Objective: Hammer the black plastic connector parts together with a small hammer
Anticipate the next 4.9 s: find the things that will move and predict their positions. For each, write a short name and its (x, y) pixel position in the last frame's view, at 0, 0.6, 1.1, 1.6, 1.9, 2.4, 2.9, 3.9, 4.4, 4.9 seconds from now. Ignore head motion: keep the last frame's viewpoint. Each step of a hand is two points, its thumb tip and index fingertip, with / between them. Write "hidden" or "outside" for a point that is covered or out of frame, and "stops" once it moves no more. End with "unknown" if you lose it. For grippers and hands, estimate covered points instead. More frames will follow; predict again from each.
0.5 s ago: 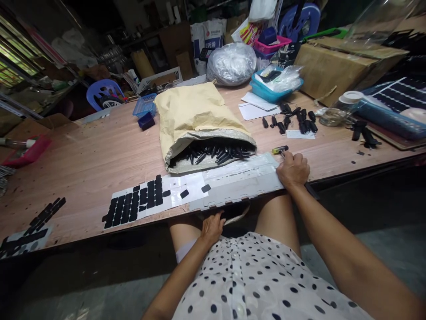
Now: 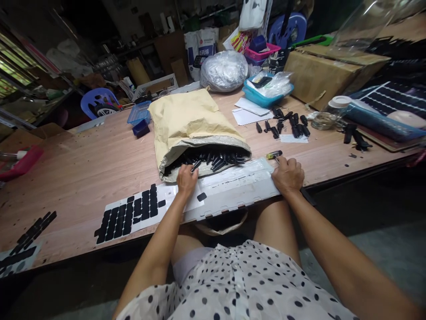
small hammer with yellow and black head: (278, 160) (278, 160) (263, 172) (230, 198) (235, 196) (279, 161) (276, 159) (274, 160) (278, 159) (250, 181)
black plastic connector: (196, 165) (221, 194) (223, 193) (219, 194) (222, 194) (222, 194) (228, 223) hidden hidden hidden
black plastic connector: hidden hidden hidden hidden hidden hidden hidden (214, 176) (222, 196) (221, 197)
left hand: (195, 170)/(195, 168) (218, 195)/(218, 192) (222, 196)/(221, 195) (222, 196)/(223, 192) (222, 196)/(223, 192) (221, 196)/(221, 192) (225, 226)/(227, 223) (212, 172)/(211, 181) (223, 198)/(221, 194) (222, 200)/(223, 197)
right hand: (277, 166)/(276, 160) (277, 166)/(276, 159) (262, 178)/(259, 169) (234, 202)/(225, 195) (239, 200)/(230, 192) (281, 165)/(278, 159) (277, 165)/(275, 158) (274, 165)/(274, 159) (277, 165)/(277, 158) (252, 185)/(247, 177)

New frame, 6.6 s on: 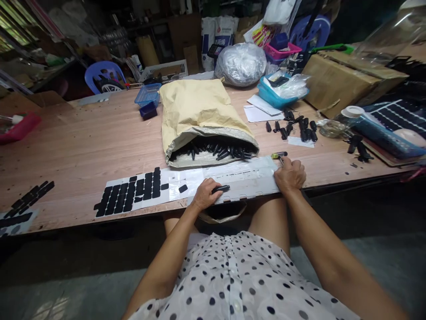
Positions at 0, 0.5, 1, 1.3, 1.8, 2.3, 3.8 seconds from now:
small hammer with yellow and black head: (282, 160) (279, 160) (278, 160) (278, 160) (277, 161) (278, 161) (235, 190)
black plastic connector: (222, 188) (224, 216) hidden hidden hidden hidden hidden
left hand: (220, 191)/(221, 189) (221, 219)/(222, 215) (216, 218)/(217, 210) (225, 209)/(230, 209) (194, 149)/(192, 151) (218, 185)/(219, 182) (221, 190)/(222, 187)
right hand: (280, 167)/(279, 160) (279, 166)/(278, 159) (278, 166)/(277, 159) (278, 166)/(277, 160) (277, 167)/(276, 160) (278, 166)/(277, 160) (237, 195)/(228, 186)

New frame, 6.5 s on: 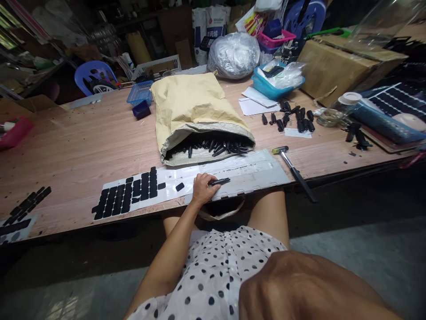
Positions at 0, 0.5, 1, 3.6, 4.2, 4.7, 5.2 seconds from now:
small hammer with yellow and black head: (292, 167) (292, 167) (292, 167) (253, 178) (235, 181) (275, 154) (271, 147)
black plastic connector: (221, 181) (221, 180) (217, 192) hidden hidden hidden hidden
left hand: (216, 185)/(216, 182) (216, 185)/(216, 182) (212, 196)/(216, 193) (220, 184)/(221, 181) (221, 183)/(222, 181) (220, 185)/(220, 182) (219, 182)/(218, 181)

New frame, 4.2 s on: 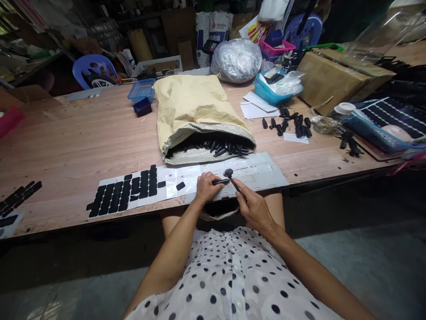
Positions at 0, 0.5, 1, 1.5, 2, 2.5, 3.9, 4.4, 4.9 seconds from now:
small hammer with yellow and black head: (234, 183) (273, 158) (270, 151) (269, 150) (270, 151) (269, 152) (235, 182) (242, 184) (246, 184)
black plastic connector: hidden hidden hidden hidden hidden (185, 151) (222, 179) stops
left hand: (220, 185)/(222, 182) (220, 186)/(219, 183) (219, 184)/(217, 183) (213, 212)/(215, 206) (200, 173)/(204, 175) (184, 154)/(183, 155) (221, 182)/(222, 180) (219, 185)/(220, 181) (222, 182)/(221, 182)
right hand: (237, 194)/(228, 180) (274, 167)/(272, 159) (274, 157)/(270, 155) (271, 157)/(270, 154) (269, 159)/(269, 155) (269, 158)/(269, 155) (238, 188)/(231, 179) (245, 192)/(239, 183) (249, 193)/(243, 184)

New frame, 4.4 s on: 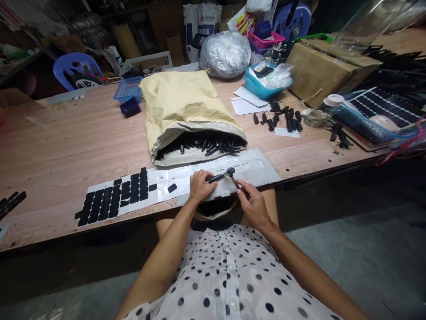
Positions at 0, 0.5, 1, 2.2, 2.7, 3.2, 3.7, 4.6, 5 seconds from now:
small hammer with yellow and black head: (236, 182) (240, 182) (239, 184) (239, 185) (236, 183) (238, 182) (235, 185) (224, 188) (231, 182)
black plastic connector: (216, 179) (218, 177) (218, 165) (215, 181) (214, 181) (214, 178) (215, 183) stops
left hand: (213, 183)/(214, 179) (216, 180)/(215, 181) (206, 172)/(208, 165) (215, 184)/(214, 180) (212, 181)/(213, 180) (211, 176)/(211, 181) (215, 186)/(216, 181) stops
right hand: (238, 189)/(232, 181) (242, 191)/(236, 182) (242, 192)/(236, 184) (241, 193)/(236, 185) (238, 192)/(234, 184) (240, 191)/(236, 183) (237, 193)/(232, 184) (230, 194)/(220, 186) (237, 189)/(229, 180)

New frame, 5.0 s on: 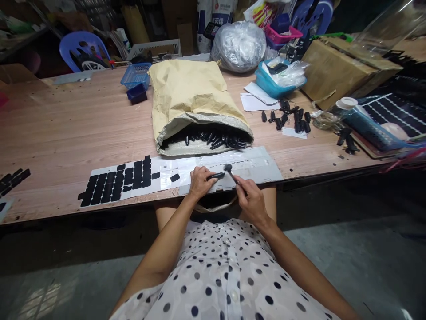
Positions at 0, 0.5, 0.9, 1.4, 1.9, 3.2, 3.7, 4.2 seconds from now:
small hammer with yellow and black head: (233, 177) (264, 163) (263, 163) (263, 163) (261, 163) (262, 163) (233, 174) (230, 176)
black plastic connector: (216, 176) (216, 176) (209, 168) (206, 173) (213, 169) (213, 173) stops
left hand: (215, 178)/(217, 175) (211, 172)/(213, 175) (203, 162)/(202, 177) (205, 166)/(209, 174) (212, 170)/(211, 173) (210, 173)/(213, 172) (212, 177)/(215, 174) (213, 178)/(216, 174)
right hand: (238, 185)/(231, 175) (267, 172)/(262, 164) (264, 172)/(261, 164) (264, 172)/(262, 164) (264, 172)/(261, 164) (264, 172)/(261, 163) (241, 181)/(234, 173) (236, 186)/(227, 175)

